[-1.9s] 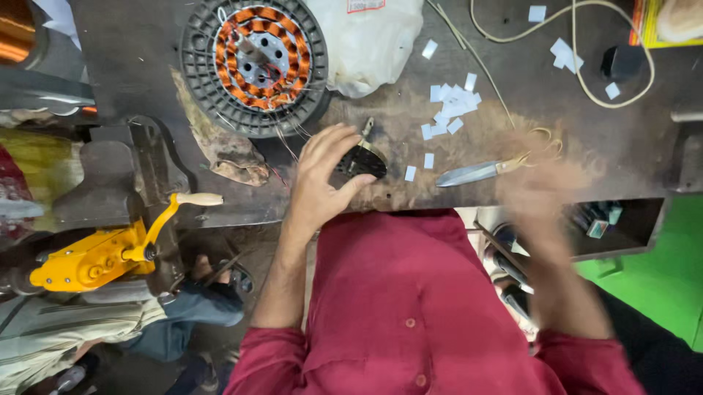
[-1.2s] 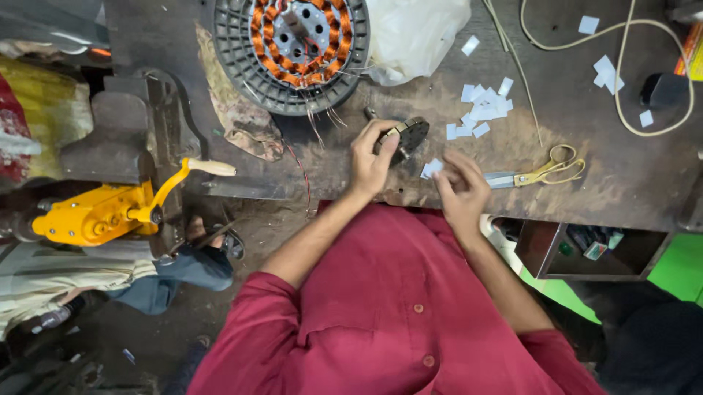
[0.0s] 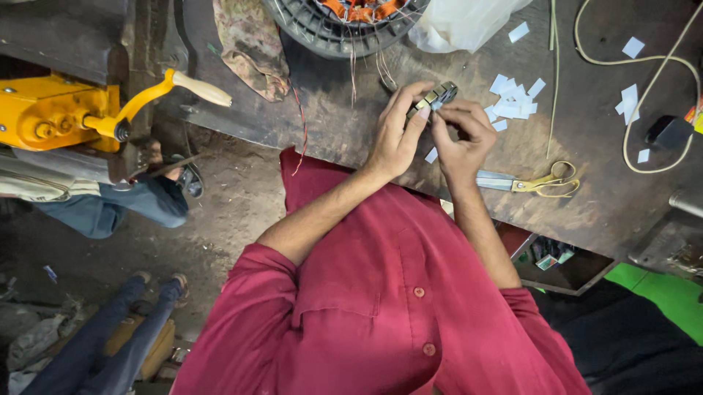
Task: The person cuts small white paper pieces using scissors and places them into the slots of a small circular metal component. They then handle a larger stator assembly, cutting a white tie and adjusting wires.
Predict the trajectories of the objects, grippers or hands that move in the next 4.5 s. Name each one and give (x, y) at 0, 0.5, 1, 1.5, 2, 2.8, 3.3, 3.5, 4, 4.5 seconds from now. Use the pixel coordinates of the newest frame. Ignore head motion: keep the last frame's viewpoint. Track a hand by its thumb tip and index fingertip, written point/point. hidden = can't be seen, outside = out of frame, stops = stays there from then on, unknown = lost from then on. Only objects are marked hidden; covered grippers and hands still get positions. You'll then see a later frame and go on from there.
small black circular metal core with shaft: (432, 102) (429, 103) (433, 103) (431, 103) (432, 99) (425, 100) (427, 102) (428, 102) (433, 98) (421, 84)
gold-handled scissors: (522, 184) (522, 184) (556, 180) (554, 186) stops
small white paper piece: (432, 156) (432, 156) (432, 156) (425, 157) (441, 104) hidden hidden hidden hidden hidden
left hand: (425, 109)/(429, 82) (438, 110)/(422, 76) (438, 104)/(428, 65) (440, 101)/(438, 78) (422, 106)/(436, 96) (418, 105)/(429, 77) (421, 108)/(427, 76) (423, 113)/(421, 78) (439, 106)/(446, 80) (434, 82)/(411, 38)
right hand: (436, 116)/(441, 111) (472, 138)/(482, 128) (525, 190)/(532, 171) (431, 163)/(433, 160) (440, 112)/(448, 106) (431, 109)/(436, 109) (434, 111)/(437, 106) (441, 112)/(458, 96) (501, 125)/(505, 111) (504, 96)/(511, 80)

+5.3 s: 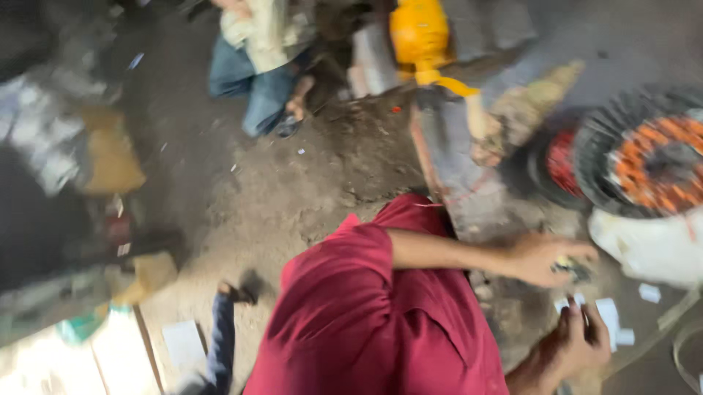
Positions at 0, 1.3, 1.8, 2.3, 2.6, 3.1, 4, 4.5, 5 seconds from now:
small black circular metal core with shaft: (571, 269) (572, 282) (561, 284) (557, 283) (556, 280) (563, 282) (565, 281) (565, 281) (550, 283)
small white paper piece: hidden hidden hidden (566, 335) (557, 323) (562, 292) (564, 289) (565, 286) hidden
left hand: (576, 281)/(602, 258) (565, 276)/(579, 270) (560, 289)/(576, 264) (555, 283)/(569, 257) (552, 282)/(571, 252) (570, 284)/(583, 268) (558, 275)/(583, 263) (559, 280)/(584, 265) (547, 285)/(570, 261)
right hand: (573, 308)/(585, 305) (549, 290)/(561, 291) (564, 304)/(581, 304) (561, 339)/(570, 332) (546, 325)/(557, 322) (544, 296)/(555, 296) (547, 285)/(550, 289) (545, 289)/(565, 291) (566, 339)/(579, 340)

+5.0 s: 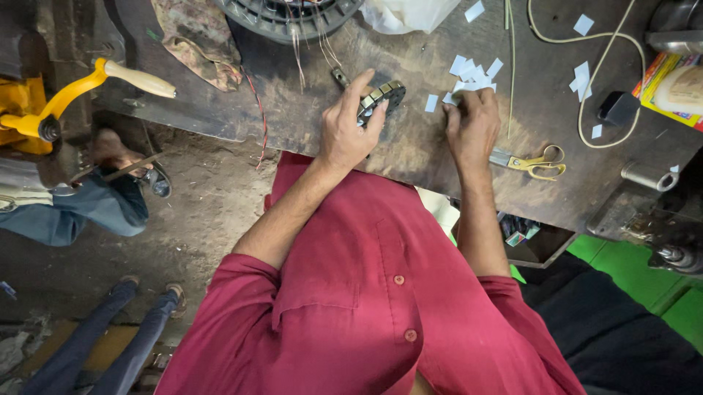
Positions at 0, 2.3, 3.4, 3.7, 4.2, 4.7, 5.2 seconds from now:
small black circular metal core with shaft: (380, 102) hidden (407, 74) (408, 74) (400, 88) (399, 87) (406, 86)
small white paper piece: (450, 99) (386, 105) (406, 82) (412, 75) hidden hidden hidden
small white paper piece: hidden hidden (466, 92) (466, 92) (446, 140) (431, 177) (426, 142)
right hand: (450, 108)/(457, 99) (381, 107)/(389, 100) (410, 75)/(413, 80) (411, 86)/(417, 80) (433, 90)/(446, 71) (427, 188)/(426, 179) (424, 192)/(424, 178)

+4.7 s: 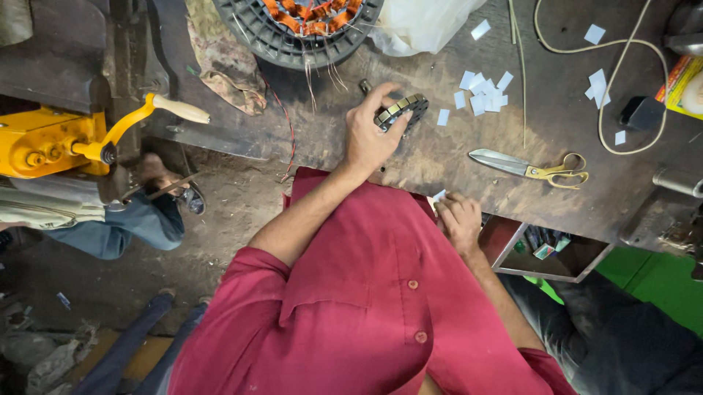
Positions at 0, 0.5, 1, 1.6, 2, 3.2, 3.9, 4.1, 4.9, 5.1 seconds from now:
small white paper piece: (439, 196) (431, 163) (420, 121) (406, 112) (407, 111) hidden hidden hidden hidden hidden
small white paper piece: (459, 100) (459, 100) hidden hidden hidden (465, 167) (407, 116) (412, 112) hidden hidden
left hand: (406, 114)/(397, 85) (417, 102)/(415, 94) (394, 115)/(399, 98) (396, 111)/(406, 89) (397, 111)/(402, 86) (402, 117)/(393, 82) (396, 114)/(406, 104) (396, 114)/(408, 104) (399, 115)/(404, 91) (406, 121)/(398, 86)
right hand: (438, 207)/(436, 198) (435, 211)/(434, 198) (424, 135)/(429, 124) (410, 113)/(415, 119) (410, 119)/(434, 94) (467, 168)/(472, 164) (412, 121)/(418, 118) (419, 115)/(421, 120) (411, 119)/(438, 91) (427, 116)/(444, 92)

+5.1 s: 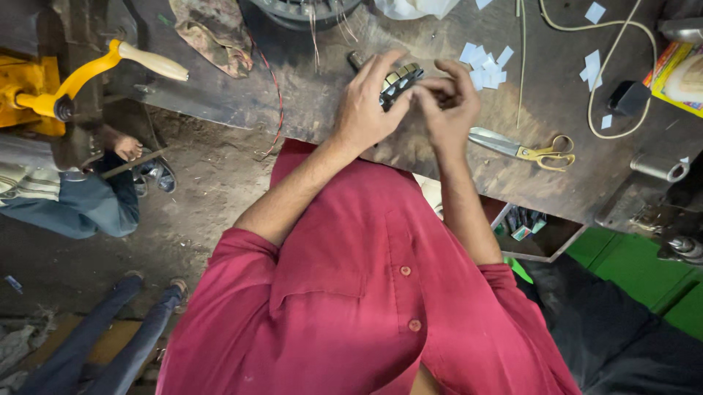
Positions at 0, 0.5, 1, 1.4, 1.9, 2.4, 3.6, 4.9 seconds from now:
small white paper piece: hidden (441, 144) (452, 132) (432, 96) (423, 86) hidden hidden hidden
left hand: (405, 90)/(399, 50) (401, 88)/(395, 53) (402, 84)/(393, 50) (398, 77)/(396, 61) (389, 88)/(400, 82) (389, 86)/(398, 60) (398, 92)/(382, 61) unknown
right hand: (423, 89)/(443, 64) (416, 180)/(429, 155) (441, 139)/(445, 130) (408, 107)/(415, 97) (407, 93)/(411, 96) (402, 87)/(407, 91) (473, 66)/(480, 52) (398, 100)/(414, 90)

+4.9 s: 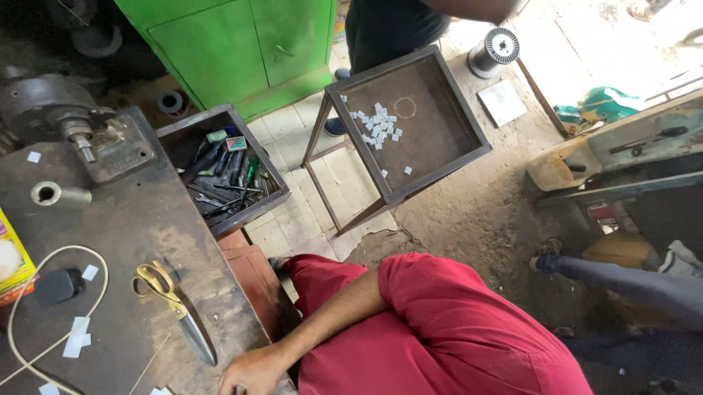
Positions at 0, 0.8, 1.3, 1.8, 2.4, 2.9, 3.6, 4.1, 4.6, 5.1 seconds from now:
small white paper piece: hidden hidden hidden hidden hidden hidden (182, 388) outside outside outside

